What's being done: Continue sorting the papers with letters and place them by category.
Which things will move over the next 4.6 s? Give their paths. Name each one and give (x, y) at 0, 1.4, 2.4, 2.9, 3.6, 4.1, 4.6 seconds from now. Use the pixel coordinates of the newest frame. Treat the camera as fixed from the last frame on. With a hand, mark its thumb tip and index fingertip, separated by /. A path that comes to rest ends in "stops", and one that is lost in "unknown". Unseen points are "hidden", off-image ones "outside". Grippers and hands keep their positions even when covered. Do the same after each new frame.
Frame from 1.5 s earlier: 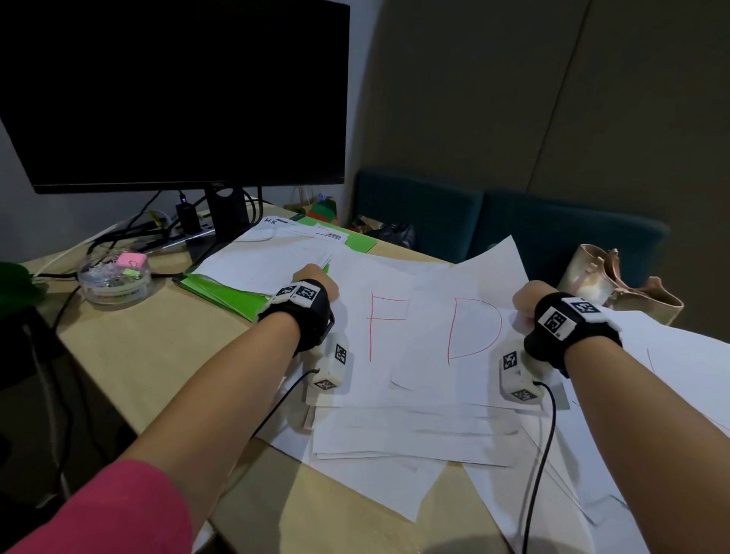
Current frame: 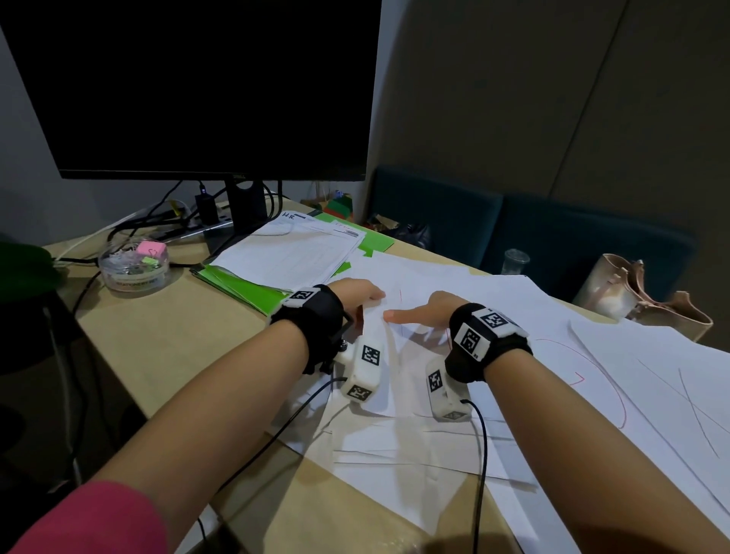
white sheet with red D: (408, 331) (426, 323) (446, 338) (457, 341) (437, 339) (439, 326) (378, 316)
white sheet with red G: (570, 375) hidden hidden hidden hidden (563, 366) (557, 360)
stack of lettered white sheets: (376, 343) (401, 308) (382, 353) (363, 383) stops
left hand: (389, 303)/(375, 313) (401, 290)/(400, 295) (363, 311)/(360, 311) (375, 314)/(357, 302) (396, 326)/(371, 305) (508, 429)/(504, 352) (514, 479)/(556, 392)
right hand: (387, 314)/(422, 318) (423, 317)/(436, 328) (421, 292)/(426, 269) (502, 344)/(508, 348) (510, 343)/(512, 345) (554, 390)/(589, 387) (539, 386)/(567, 377)

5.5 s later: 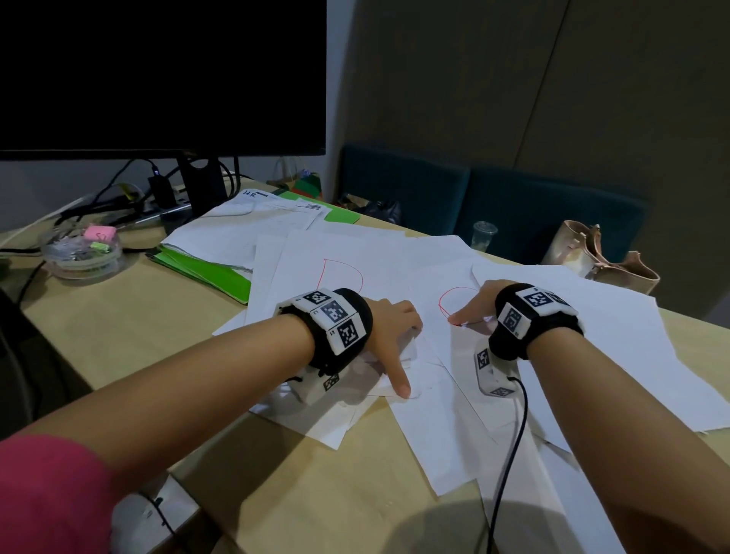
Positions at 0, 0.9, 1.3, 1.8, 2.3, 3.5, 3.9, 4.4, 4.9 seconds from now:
white sheet with red U: hidden (428, 310) (428, 310) (455, 295) (463, 297) (418, 167) (418, 154) (394, 154) (376, 172)
white sheet with red G: (468, 306) (485, 308) (494, 297) (515, 295) (523, 308) hidden hidden hidden hidden
left hand: (407, 392)/(414, 332) (412, 391)/(409, 337) (425, 370)/(410, 330) (489, 358)/(446, 332) (472, 349)/(446, 305) (400, 136)/(377, 150) (373, 171)/(340, 169) (329, 160)/(334, 148) (366, 100)/(386, 97)
right hand: (460, 320)/(481, 318) (452, 334)/(476, 317) (492, 323)/(498, 325) (507, 324)/(520, 318) (523, 322)/(529, 314) (463, 193)/(455, 194) (467, 156)/(465, 161) (453, 199)/(446, 192) (439, 141)/(426, 70)

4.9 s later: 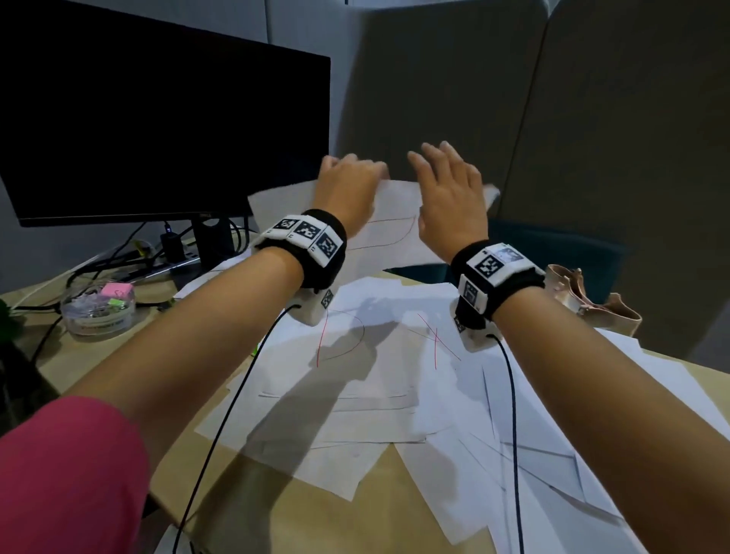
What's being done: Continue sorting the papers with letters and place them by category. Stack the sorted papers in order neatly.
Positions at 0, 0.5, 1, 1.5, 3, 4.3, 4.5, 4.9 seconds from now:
white sheet with red U: (376, 232) (436, 228) (473, 297) (481, 324) (383, 335) hidden hidden hidden
stack of lettered white sheets: (336, 400) (336, 400) (336, 400) (361, 366) (352, 345) (391, 359) stops
left hand: (368, 176)/(384, 173) (408, 282)/(389, 263) (411, 378)/(400, 372) (408, 362)/(401, 363) (356, 290)/(365, 297) (396, 320)/(385, 326) (383, 326)/(382, 334) (385, 328)/(382, 333)
right hand: (430, 207)/(417, 153) (502, 228)/(509, 218) (537, 300)/(534, 307) (543, 324)/(546, 326) (419, 350)/(418, 349) (410, 327)/(398, 344) (481, 350)/(482, 346) (521, 395)/(544, 386)

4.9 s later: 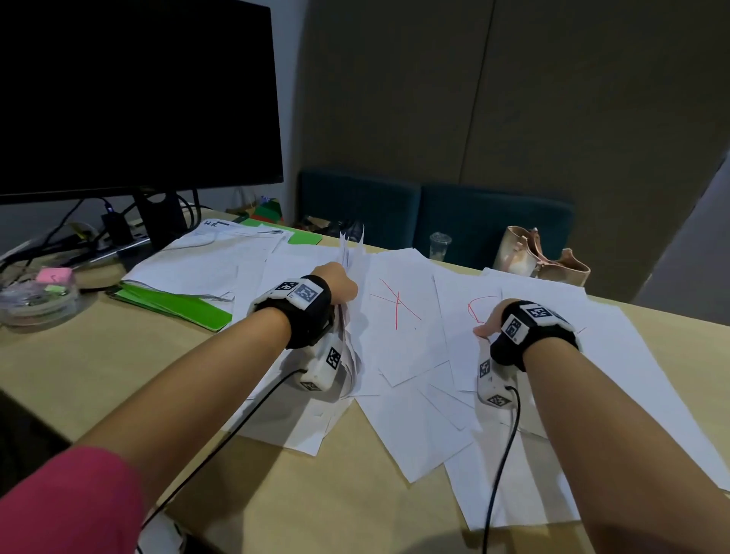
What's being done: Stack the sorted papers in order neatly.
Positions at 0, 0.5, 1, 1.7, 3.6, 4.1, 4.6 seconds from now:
white sheet with red X: (591, 345) (569, 338) (453, 219) (338, 266) (356, 332) hidden hidden
white sheet with red G: (484, 312) (484, 312) (484, 312) (484, 312) (484, 312) (494, 307) (506, 302)
stack of lettered white sheets: (344, 314) (336, 308) (278, 286) (251, 280) (325, 311) (307, 350) (307, 350)
left hand: (346, 290)/(343, 295) (335, 294)/(331, 292) (275, 257)/(265, 251) (257, 241)/(243, 230) (335, 290)/(346, 266) (445, 324)/(427, 326) (458, 339)/(448, 334)
right hand: (477, 341)/(497, 332) (482, 347)/(485, 313) (457, 246)/(454, 245) (409, 267)/(410, 277) (418, 294)/(417, 295) unknown

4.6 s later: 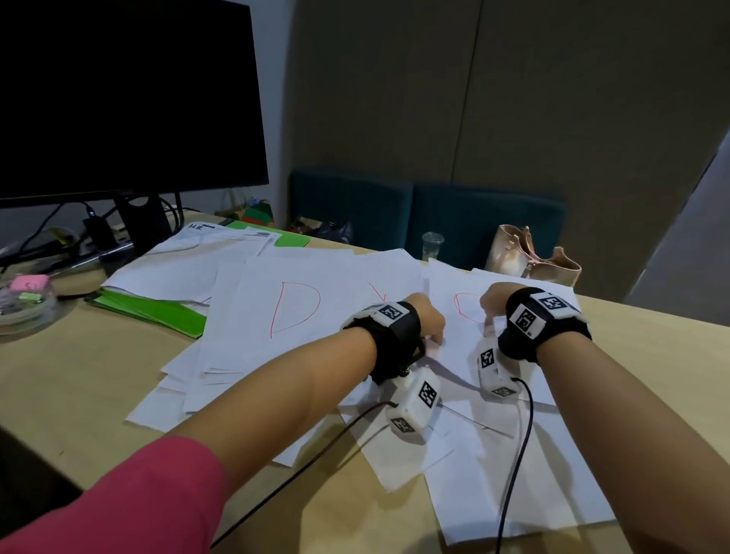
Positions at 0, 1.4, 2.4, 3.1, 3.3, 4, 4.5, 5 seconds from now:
white sheet with red D: (294, 308) (294, 308) (294, 308) (294, 308) (261, 289) (229, 214) (245, 279) (274, 296)
white sheet with red G: (470, 311) (413, 256) (416, 260) (420, 265) (416, 264) (363, 275) (305, 299) hidden
left hand: (442, 342)/(433, 337) (362, 348)/(326, 332) (350, 343)/(310, 332) (356, 370)/(321, 340) (341, 351)/(318, 337) (209, 185)/(210, 178) (281, 251)/(289, 248) (334, 337)/(333, 317)
right hand: (484, 308)/(486, 302) (465, 253)/(464, 260) (469, 271)/(470, 276) (476, 276)/(479, 278) (468, 274)/(471, 278) (415, 277)/(413, 274) (362, 301)/(349, 310) (383, 294)/(377, 302)

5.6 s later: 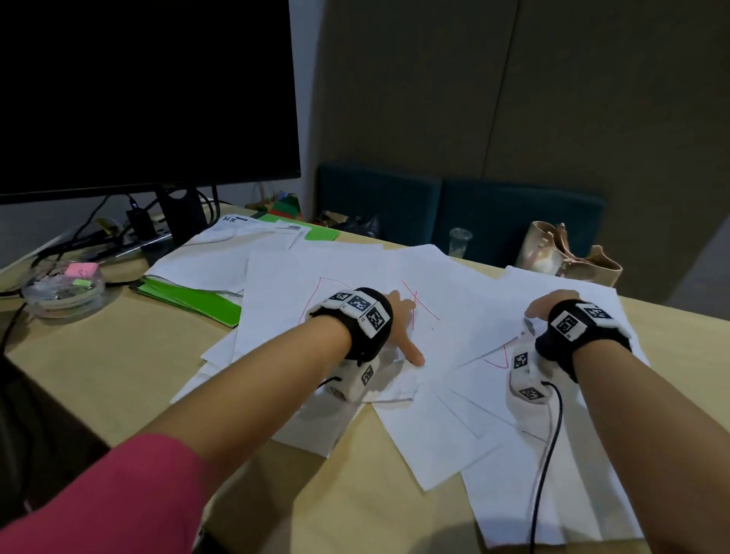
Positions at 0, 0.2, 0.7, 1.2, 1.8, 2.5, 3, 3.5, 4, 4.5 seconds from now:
white sheet with red A: (570, 320) (568, 323) (567, 298) (521, 263) (384, 219) (370, 221) (370, 197) (362, 229) (330, 296) (330, 294)
left hand: (421, 364)/(409, 311) (422, 373)/(403, 327) (423, 374)/(404, 324) (424, 373)/(402, 313) (343, 198)/(351, 195) (324, 236)/(322, 231) (347, 137)/(368, 122) (347, 217)/(342, 201) (356, 329)/(331, 314) (384, 330)/(361, 303)
right hand: (522, 342)/(532, 328) (540, 343)/(544, 327) (533, 326)/(608, 322) (549, 278)/(548, 270) (431, 184)/(404, 131) (418, 262)/(418, 247) (426, 169)/(414, 161) (406, 238)/(407, 236) (412, 291)/(404, 294) (534, 302)/(578, 296)

